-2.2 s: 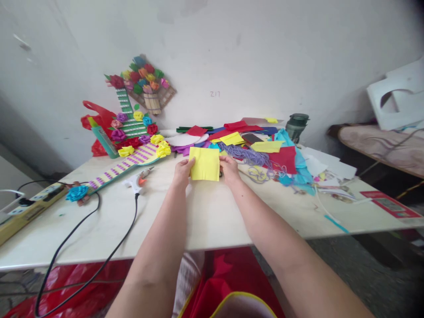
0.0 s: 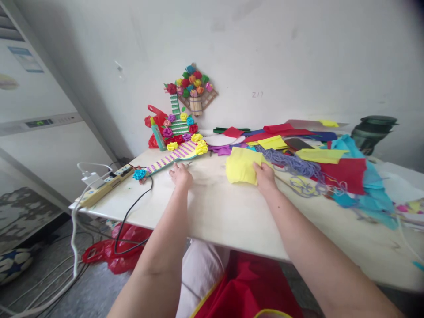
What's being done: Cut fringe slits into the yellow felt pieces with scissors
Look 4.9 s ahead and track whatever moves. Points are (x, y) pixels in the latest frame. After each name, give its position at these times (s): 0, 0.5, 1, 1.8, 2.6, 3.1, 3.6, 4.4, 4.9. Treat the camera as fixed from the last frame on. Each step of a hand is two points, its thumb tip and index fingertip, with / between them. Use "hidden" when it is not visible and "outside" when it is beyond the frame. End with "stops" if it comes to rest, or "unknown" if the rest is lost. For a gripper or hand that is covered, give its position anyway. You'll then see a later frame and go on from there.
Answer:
small yellow felt piece: hidden hidden hidden hidden (223, 161) (214, 165) (205, 168) stops
white hot glue gun: (180, 173) (158, 178) stops
left hand: (186, 176)/(186, 167) (168, 178)/(168, 173) (197, 159)/(194, 157) (229, 166)/(227, 169) (217, 161)/(218, 164) unknown
right hand: (253, 163)/(255, 167) (253, 163)/(254, 166) (253, 162)/(254, 164) (252, 162)/(255, 167) (247, 163)/(250, 167) (250, 162)/(253, 168) (252, 163)/(253, 166) (256, 162)/(257, 162) (245, 167)/(246, 167)

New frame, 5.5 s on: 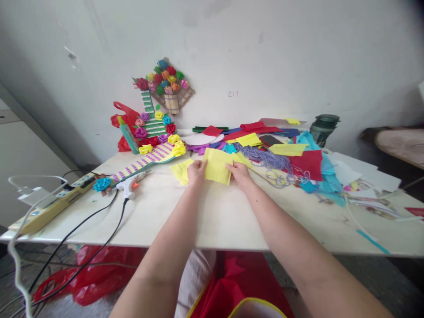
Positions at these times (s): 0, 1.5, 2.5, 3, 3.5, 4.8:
long folded yellow felt strip: (219, 166) (226, 160) (225, 167) (225, 168) stops
black-handled scissors: hidden hidden hidden (240, 174) hidden (255, 177)
left hand: (206, 161)/(204, 169) (214, 173)/(211, 164) unknown
right hand: (225, 165)/(228, 169) (236, 160)/(235, 157) (233, 163)/(235, 165) (241, 163)/(237, 164) (238, 169)/(240, 166) (234, 176)/(235, 170)

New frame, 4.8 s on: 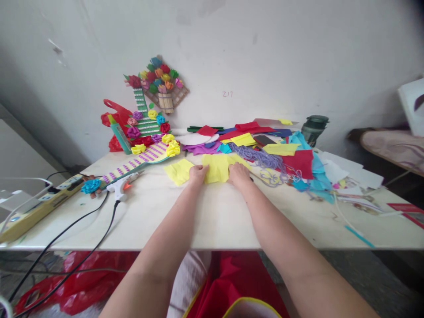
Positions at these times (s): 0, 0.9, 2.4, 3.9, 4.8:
black-handled scissors: (250, 177) (265, 178) (258, 177) stops
right hand: (229, 176)/(230, 170) (250, 166)/(251, 163) (227, 167)/(224, 167) (226, 162)/(226, 168) (231, 169)/(232, 171)

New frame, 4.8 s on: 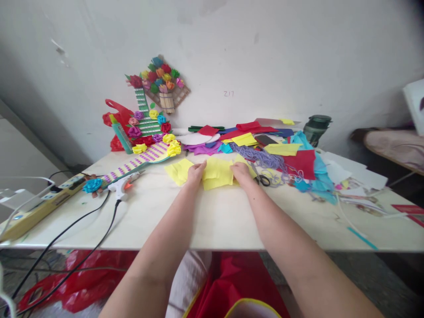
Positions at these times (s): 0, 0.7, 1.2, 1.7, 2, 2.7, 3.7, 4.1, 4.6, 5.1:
left hand: (207, 161)/(207, 167) (208, 163)/(207, 167) (209, 168)/(205, 161) (205, 161)/(206, 161) (204, 160)/(207, 163) (210, 170)/(210, 163) (203, 173)/(204, 161) stops

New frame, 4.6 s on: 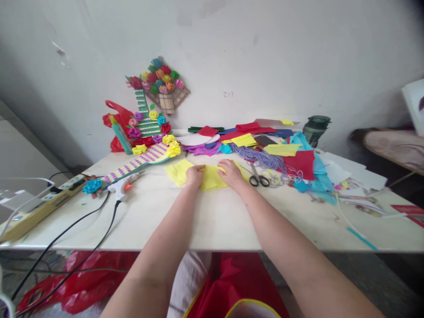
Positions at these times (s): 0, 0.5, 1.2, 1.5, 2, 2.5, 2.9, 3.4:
long folded yellow felt strip: (213, 178) (220, 174) (220, 172) (220, 172) (218, 171) (218, 170) (220, 168) (221, 168)
left hand: (202, 174)/(204, 167) (202, 174)/(202, 166) (206, 174)/(203, 175) (205, 173)/(203, 171) (200, 169)/(198, 168) (201, 171)/(199, 169) (205, 168)/(202, 169) (209, 170)/(205, 173)
right hand: (218, 170)/(215, 166) (207, 183)/(207, 174) (207, 184)/(207, 173) (208, 181)/(209, 172) stops

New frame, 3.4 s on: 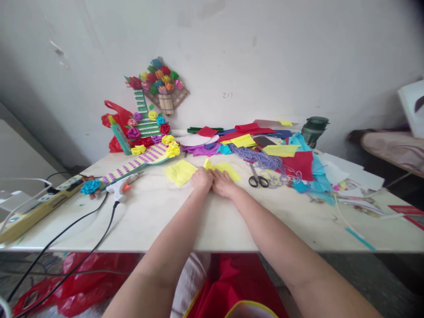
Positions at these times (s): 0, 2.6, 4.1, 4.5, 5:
long folded yellow felt strip: (220, 169) (213, 171) (223, 181) (223, 180) (218, 170)
left hand: (209, 171)/(204, 173) (210, 166)/(207, 167) (220, 177)/(216, 175) (220, 176)/(215, 175) (211, 167)/(207, 168)
right hand: (209, 181)/(208, 171) (221, 164)/(221, 155) (222, 167)/(231, 170) (221, 166)/(230, 170) (234, 159)/(232, 156)

